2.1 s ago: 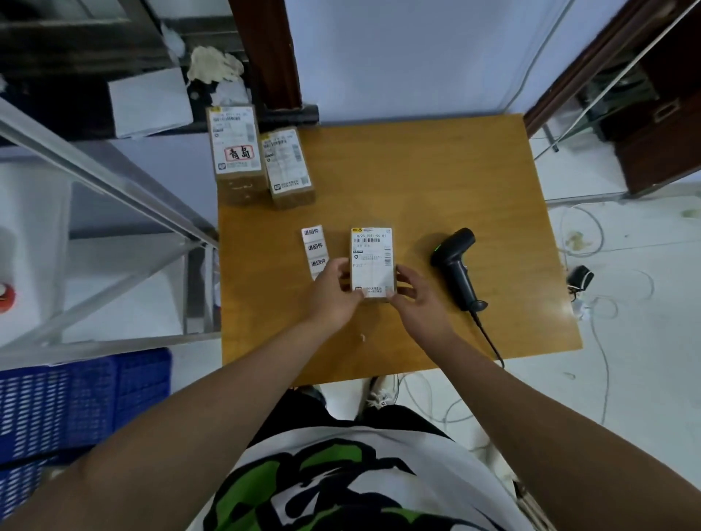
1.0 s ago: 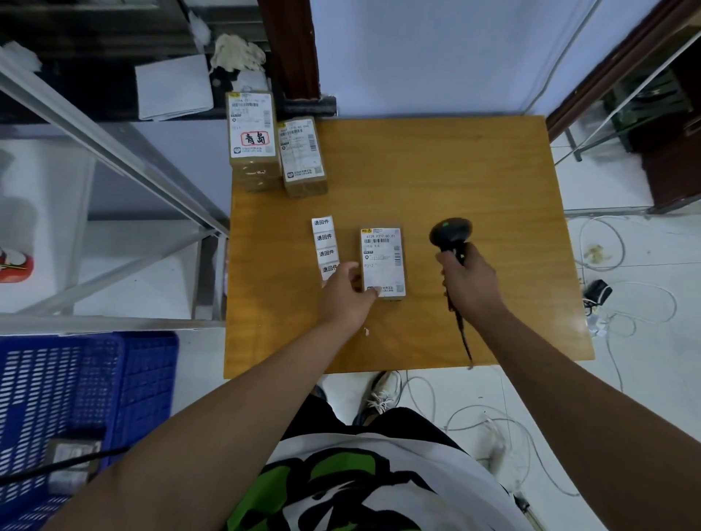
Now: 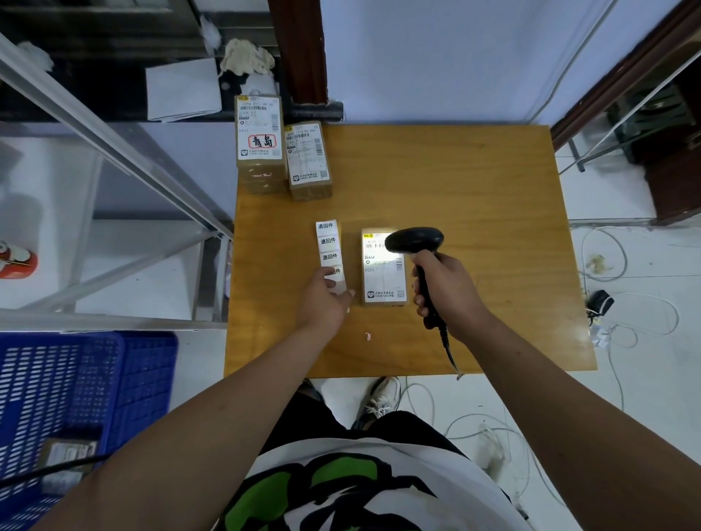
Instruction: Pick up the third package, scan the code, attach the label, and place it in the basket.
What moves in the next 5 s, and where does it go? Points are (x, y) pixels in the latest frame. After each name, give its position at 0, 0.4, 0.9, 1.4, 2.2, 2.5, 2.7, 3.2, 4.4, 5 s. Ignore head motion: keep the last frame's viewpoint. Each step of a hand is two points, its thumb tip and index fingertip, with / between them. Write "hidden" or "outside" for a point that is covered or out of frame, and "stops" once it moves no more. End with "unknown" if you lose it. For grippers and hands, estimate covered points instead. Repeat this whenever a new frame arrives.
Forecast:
black handheld barcode scanner: (422, 261) (425, 260) (434, 273) (435, 269) (443, 271) stops
white strip of sticker labels: (331, 259) (332, 265) (333, 266) (327, 270) (368, 254) (378, 229) (378, 247) (338, 268) (344, 311) (344, 311)
small white sticker with black characters: (333, 272) (333, 272) (334, 272) (327, 276) (367, 232) (374, 215) (372, 223) (316, 211) (390, 279) (388, 275)
left hand: (351, 287)/(334, 269) (346, 292)/(321, 274) (339, 298)/(320, 286) (327, 302)/(308, 286) (370, 271)/(349, 244) (360, 236)/(364, 204) (362, 231)/(367, 213) (300, 215)/(316, 225) (382, 275)/(382, 271) (383, 269)/(369, 268)
right hand: (415, 260)/(413, 274) (416, 259)/(417, 265) (425, 299)/(445, 279) (430, 282)/(464, 261) (368, 245)/(363, 247) (373, 229)/(366, 233) (371, 232)/(368, 238) (341, 278)/(330, 259) (400, 278)/(402, 288) (392, 274)/(408, 285)

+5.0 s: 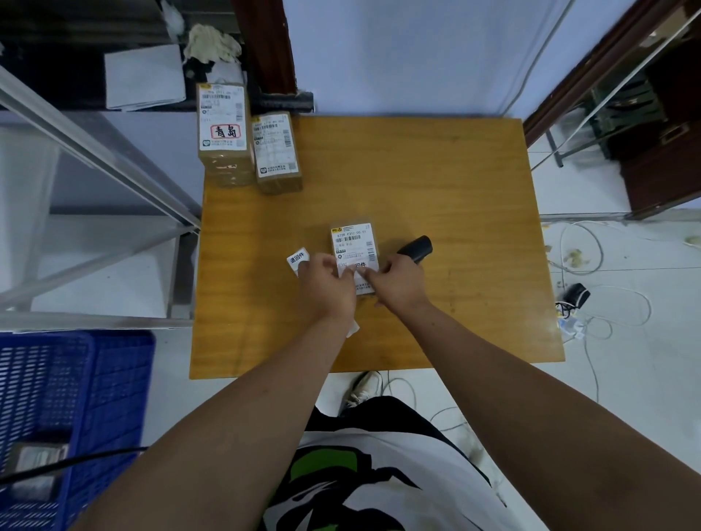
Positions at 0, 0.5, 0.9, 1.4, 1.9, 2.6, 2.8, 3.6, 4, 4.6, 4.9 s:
small cardboard box with white shipping label: (355, 257) (336, 241) (118, 221) outside outside outside outside outside (31, 428) (38, 427) (38, 427)
small white sticker with black characters: (356, 269) (338, 249) (143, 234) outside outside outside outside outside (22, 438) (25, 437) (17, 440)
left hand: (352, 263)/(338, 262) (320, 248)/(320, 251) (127, 234)/(142, 231) outside outside outside outside (6, 461)/outside (38, 440)/(35, 440) (51, 436)/(34, 441) outside
right hand: (361, 268)/(377, 279) (352, 249)/(366, 235) (192, 235)/(198, 204) outside outside outside outside (9, 442)/(7, 435) (39, 424)/(34, 422) (34, 427)/(40, 419) outside

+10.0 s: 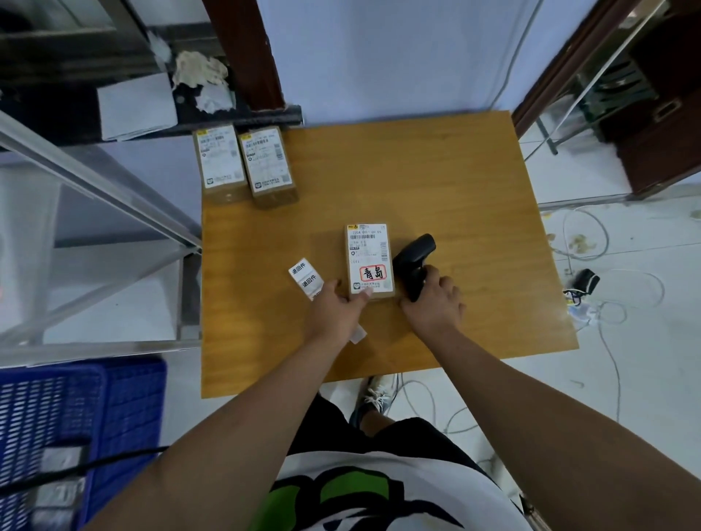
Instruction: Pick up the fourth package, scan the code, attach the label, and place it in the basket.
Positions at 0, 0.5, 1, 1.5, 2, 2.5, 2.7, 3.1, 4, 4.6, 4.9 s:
black handheld barcode scanner: (413, 266) (407, 235) (405, 235) (410, 238) (415, 254) stops
white strip of sticker labels: (314, 288) (314, 288) (314, 288) (326, 301) (324, 299) (351, 248) (341, 234) (338, 272) (301, 273) (297, 257) (289, 254)
small white sticker with black characters: hidden hidden hidden (317, 293) (318, 294) hidden hidden hidden hidden (278, 240) (282, 249)
left hand: (371, 284)/(342, 279) (368, 285)/(354, 285) (368, 287)/(349, 297) (336, 282)/(312, 282) (320, 304)/(283, 272) (343, 255)/(320, 223) (349, 249)/(333, 214) (331, 258)/(326, 228) (276, 237)/(282, 225) (273, 239)/(268, 225) (270, 244)/(264, 240)
right hand: (404, 298)/(425, 275) (402, 226)/(398, 251) (399, 225)/(396, 252) (399, 252)/(409, 250) (407, 280)/(427, 261) (364, 250)/(369, 240) (351, 243)/(350, 242) (334, 252)/(321, 245) (303, 258)/(286, 240) (299, 259)/(283, 231) (301, 258)/(285, 246)

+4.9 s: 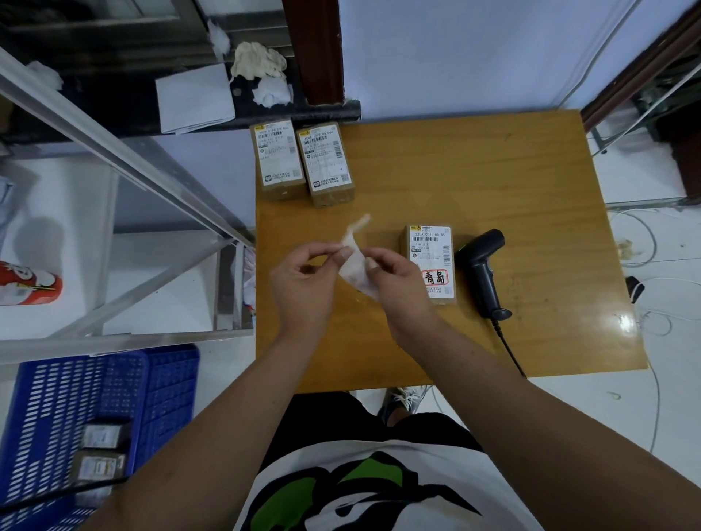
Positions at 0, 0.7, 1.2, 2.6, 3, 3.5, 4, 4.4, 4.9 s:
cardboard box with red-stamped shipping label: (430, 263) (430, 263) (430, 263) (430, 263) (428, 258) (300, 270) outside outside outside
white strip of sticker labels: (357, 259) (356, 260) (367, 252) (360, 297) stops
small white sticker with black characters: (346, 253) (350, 265) (356, 264) (434, 279) (432, 273) (316, 287) outside outside outside
left hand: (344, 251)/(337, 246) (338, 251)/(334, 250) (355, 260)/(357, 254) (435, 274)/(406, 263) (408, 260)/(414, 267) (281, 306)/(274, 286) outside outside outside
right hand: (369, 265)/(355, 252) (365, 263)/(360, 262) (373, 238)/(372, 255) (446, 276)/(452, 284) (446, 269)/(452, 266) (339, 294)/(332, 265) outside outside outside

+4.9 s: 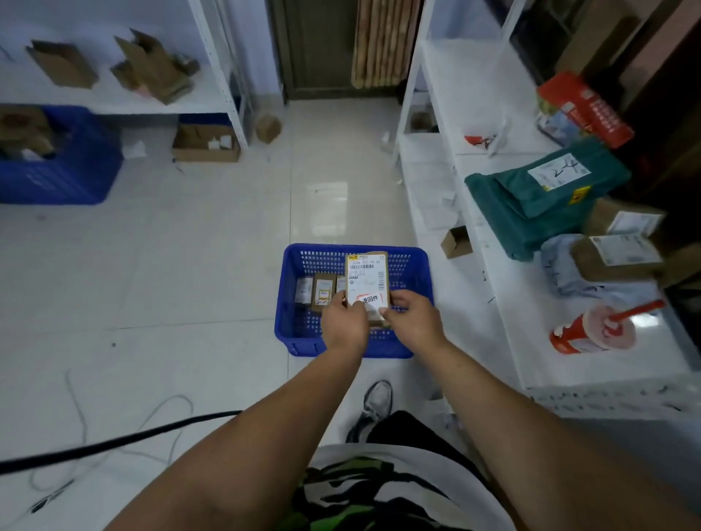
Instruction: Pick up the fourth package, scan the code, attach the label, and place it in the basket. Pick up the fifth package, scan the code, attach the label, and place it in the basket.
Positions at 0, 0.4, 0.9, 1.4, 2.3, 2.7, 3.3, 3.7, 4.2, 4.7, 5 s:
cardboard box with red-stamped shipping label: (367, 288) (358, 260) (364, 276) (363, 289) stops
small white sticker with black characters: (370, 300) (360, 263) (364, 277) (362, 291) hidden hidden hidden hidden hidden hidden hidden
left hand: (357, 303)/(359, 290) (344, 261)/(344, 262) (354, 276)/(352, 278) (357, 290)/(356, 291) (377, 262)/(379, 257) (417, 208)/(420, 199) (564, 285)/(580, 276) outside outside outside outside
right hand: (382, 307)/(384, 294) (369, 269)/(368, 265) (369, 280)/(371, 280) (365, 294)/(368, 294) (381, 262)/(382, 253) (426, 209)/(424, 201) (586, 314)/(586, 296) outside outside outside outside

